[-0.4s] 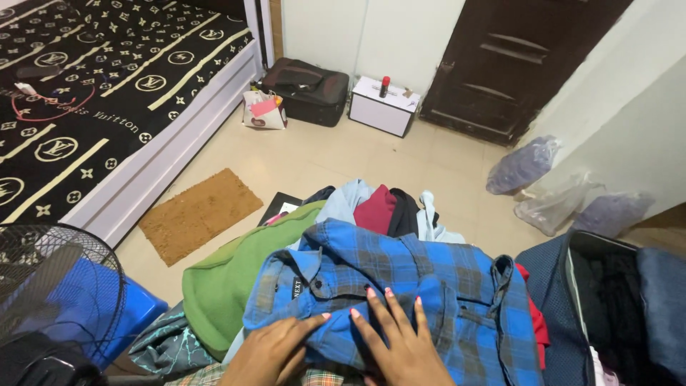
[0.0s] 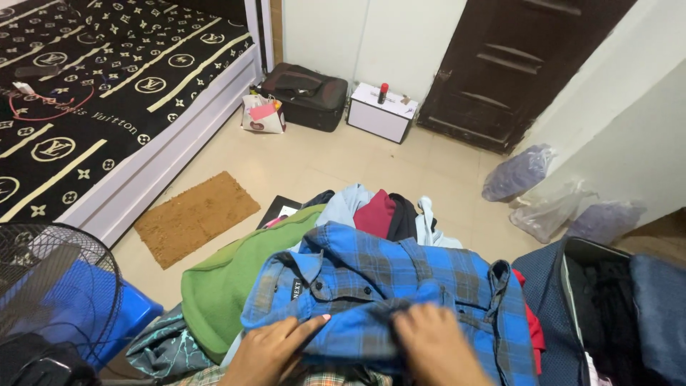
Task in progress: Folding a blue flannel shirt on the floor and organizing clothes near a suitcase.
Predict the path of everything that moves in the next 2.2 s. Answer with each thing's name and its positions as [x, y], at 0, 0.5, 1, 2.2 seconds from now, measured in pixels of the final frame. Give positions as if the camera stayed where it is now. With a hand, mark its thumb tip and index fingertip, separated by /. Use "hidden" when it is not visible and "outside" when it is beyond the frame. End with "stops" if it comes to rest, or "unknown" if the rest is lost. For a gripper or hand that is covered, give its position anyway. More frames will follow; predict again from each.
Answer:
left hand: [302, 354]/[324, 314] [302, 343]/[312, 295] [298, 354]/[324, 310] [312, 248]/[302, 224]
right hand: [406, 347]/[395, 313] [419, 290]/[415, 278] [437, 291]/[455, 278] [425, 235]/[436, 236]

